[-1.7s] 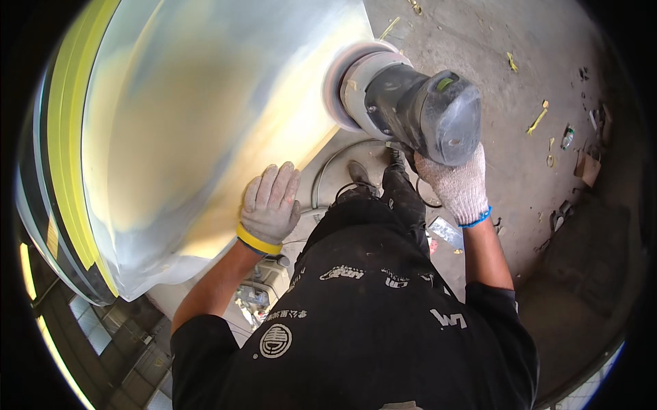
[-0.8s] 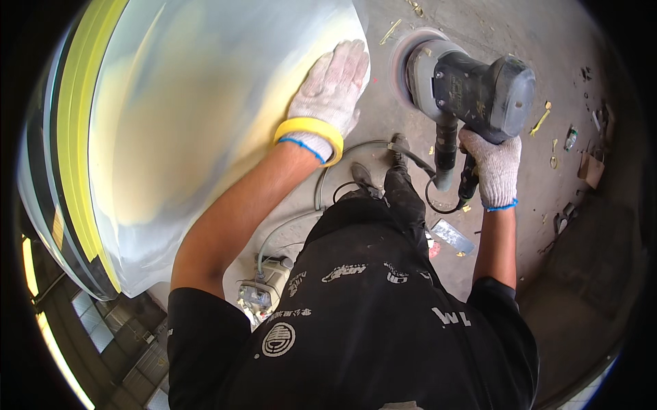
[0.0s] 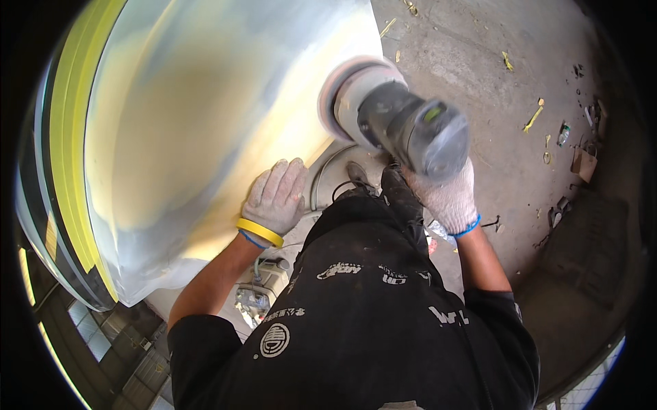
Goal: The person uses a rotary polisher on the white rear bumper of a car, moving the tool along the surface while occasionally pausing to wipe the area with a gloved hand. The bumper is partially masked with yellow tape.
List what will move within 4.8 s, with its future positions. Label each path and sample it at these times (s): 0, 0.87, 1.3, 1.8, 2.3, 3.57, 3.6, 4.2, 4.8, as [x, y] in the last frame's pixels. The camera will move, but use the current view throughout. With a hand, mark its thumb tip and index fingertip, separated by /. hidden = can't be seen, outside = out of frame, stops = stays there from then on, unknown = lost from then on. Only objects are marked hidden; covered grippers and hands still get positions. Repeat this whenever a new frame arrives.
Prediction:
black and grey rotary polisher: [396, 118] [384, 109] [402, 97] [412, 89] [438, 142] [428, 92] [422, 96] [451, 65] [441, 106]
left hand: [294, 195]/[302, 169] [291, 201]/[301, 180] [289, 201]/[299, 181] [286, 202]/[298, 182] [344, 119]/[355, 71] [277, 210]/[289, 195] [276, 210]/[288, 195] [305, 167]/[308, 126] [313, 157]/[329, 118]
right hand: [400, 176]/[420, 135] [395, 164]/[417, 121] [406, 149]/[427, 117] [417, 139]/[433, 111] [441, 176]/[455, 154] [429, 139]/[441, 114] [423, 145]/[436, 116] [454, 105]/[463, 92] [441, 150]/[456, 127]

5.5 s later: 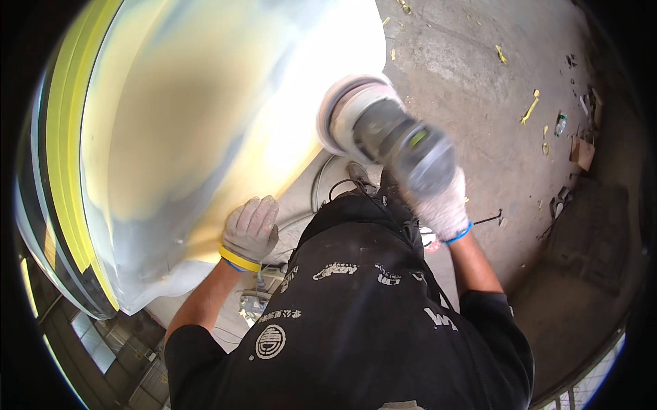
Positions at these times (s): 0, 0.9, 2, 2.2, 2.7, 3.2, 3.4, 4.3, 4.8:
black and grey rotary polisher: [388, 135] [395, 120] [415, 102] [392, 134] [407, 124] [441, 126] [454, 93] [414, 103] [396, 121]
left hand: [268, 225]/[274, 205] [265, 228]/[271, 208] [295, 174]/[312, 145] [284, 194]/[297, 170] [284, 196]/[296, 169] [341, 112]/[358, 66] [349, 109]/[366, 62] [275, 228]/[284, 213] [277, 225]/[286, 214]
right hand: [400, 179]/[414, 144] [404, 167]/[414, 134] [420, 145]/[441, 116] [403, 177]/[424, 141] [412, 164]/[432, 137] [439, 163]/[457, 143] [451, 136]/[466, 115] [421, 149]/[437, 117] [400, 170]/[417, 132]

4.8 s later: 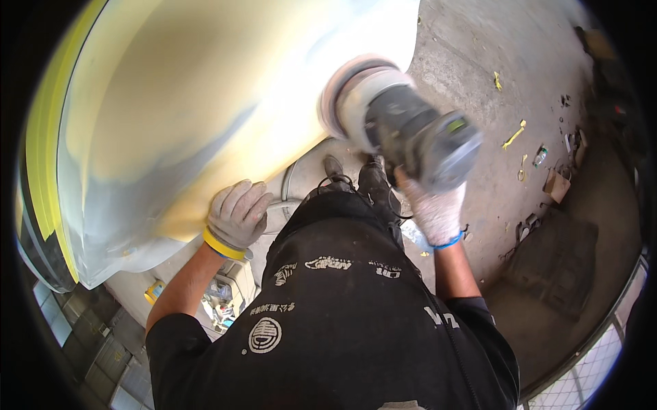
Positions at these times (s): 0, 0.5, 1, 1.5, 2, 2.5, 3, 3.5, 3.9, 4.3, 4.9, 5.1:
black and grey rotary polisher: [402, 123] [310, 189] [437, 93] [317, 182] [213, 258] [274, 217] [420, 115] [334, 169] [260, 225] [320, 178] [363, 146] [280, 203]
left hand: [256, 208]/[269, 197] [266, 232]/[274, 223] [266, 227]/[269, 216] [277, 251]/[272, 229] [187, 267]/[208, 255] [281, 268]/[257, 237] [292, 213]/[291, 180] [251, 233]/[260, 225] [227, 241]/[230, 235] [188, 234]/[187, 231] [179, 237]/[180, 240] [180, 234]/[181, 236]
right hand: [398, 171]/[421, 138] [324, 225]/[349, 171] [430, 138]/[440, 128] [318, 225]/[344, 182] [239, 286]/[225, 239] [280, 257]/[306, 197] [414, 162]/[423, 144] [334, 220]/[359, 176] [269, 260]/[288, 216] [317, 225]/[332, 196] [351, 199]/[372, 171] [280, 246]/[307, 196]

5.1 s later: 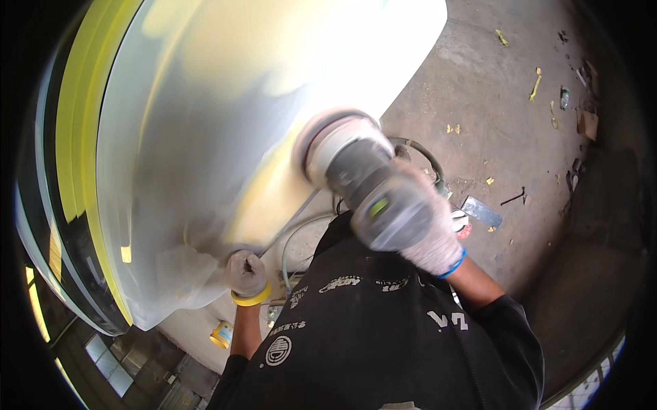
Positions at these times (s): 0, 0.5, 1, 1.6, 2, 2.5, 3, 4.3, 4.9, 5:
black and grey rotary polisher: [365, 178] [356, 180] [471, 46] [340, 210] [448, 90] [466, 59] [325, 221] [397, 130] [307, 249] [328, 225]
left hand: [248, 255]/[248, 257] [248, 251]/[251, 250] [244, 254]/[245, 259] [250, 252]/[249, 252] [244, 254]/[244, 256] [245, 253]/[245, 258] [249, 247]/[249, 248] [249, 250]/[250, 250] [226, 271]/[223, 270] [216, 275]/[212, 274]
right hand: [375, 225]/[392, 164] [369, 222]/[384, 164] [478, 90]/[480, 91] [362, 242]/[367, 195] [456, 132]/[460, 118] [475, 99]/[477, 98] [345, 256]/[354, 204] [407, 181]/[421, 138] [324, 277]/[332, 237] [340, 262]/[355, 221]

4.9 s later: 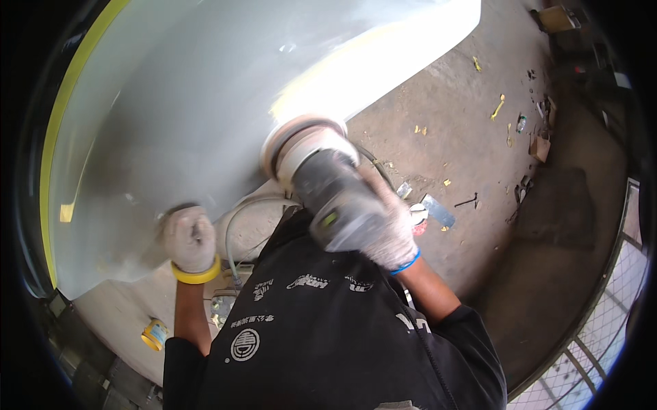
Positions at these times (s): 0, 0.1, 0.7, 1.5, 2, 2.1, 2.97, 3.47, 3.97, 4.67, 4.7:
black and grey rotary polisher: [326, 182] [358, 156] [399, 131] [356, 162] [353, 166] [376, 144] [319, 192] [422, 117] [313, 184] [353, 133] [337, 144]
left hand: [202, 215]/[199, 213] [186, 221]/[182, 219] [194, 217]/[189, 221] [193, 219]/[189, 223] [194, 221]/[191, 224] [193, 222]/[190, 224] [191, 222]/[189, 223] [187, 218]/[185, 223] [185, 222]/[182, 224] [233, 210]/[230, 209] [241, 209]/[237, 207]
right hand: [341, 218]/[359, 169] [368, 196]/[384, 156] [395, 176]/[415, 148] [360, 203]/[375, 168] [367, 202]/[376, 172] [377, 189]/[398, 157] [344, 214]/[348, 185] [413, 157]/[422, 142] [324, 224]/[345, 178] [367, 167]/[385, 134] [351, 181]/[371, 143]

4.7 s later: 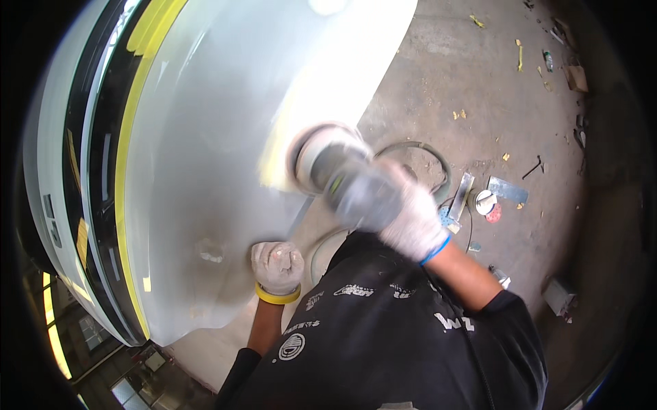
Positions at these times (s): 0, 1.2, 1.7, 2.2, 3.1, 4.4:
black and grey rotary polisher: [345, 177] [343, 209] [406, 115] [370, 194] [424, 101] [388, 141]
left hand: [293, 251]/[288, 250] [335, 237]/[342, 221] [390, 171]/[392, 162] [374, 230]/[378, 230] [360, 232]/[366, 226] [355, 239]/[360, 229]
right hand: [370, 204]/[374, 164] [364, 240]/[365, 184] [420, 154]/[432, 117] [387, 226]/[395, 179] [435, 142]/[442, 122] [403, 187]/[409, 154]

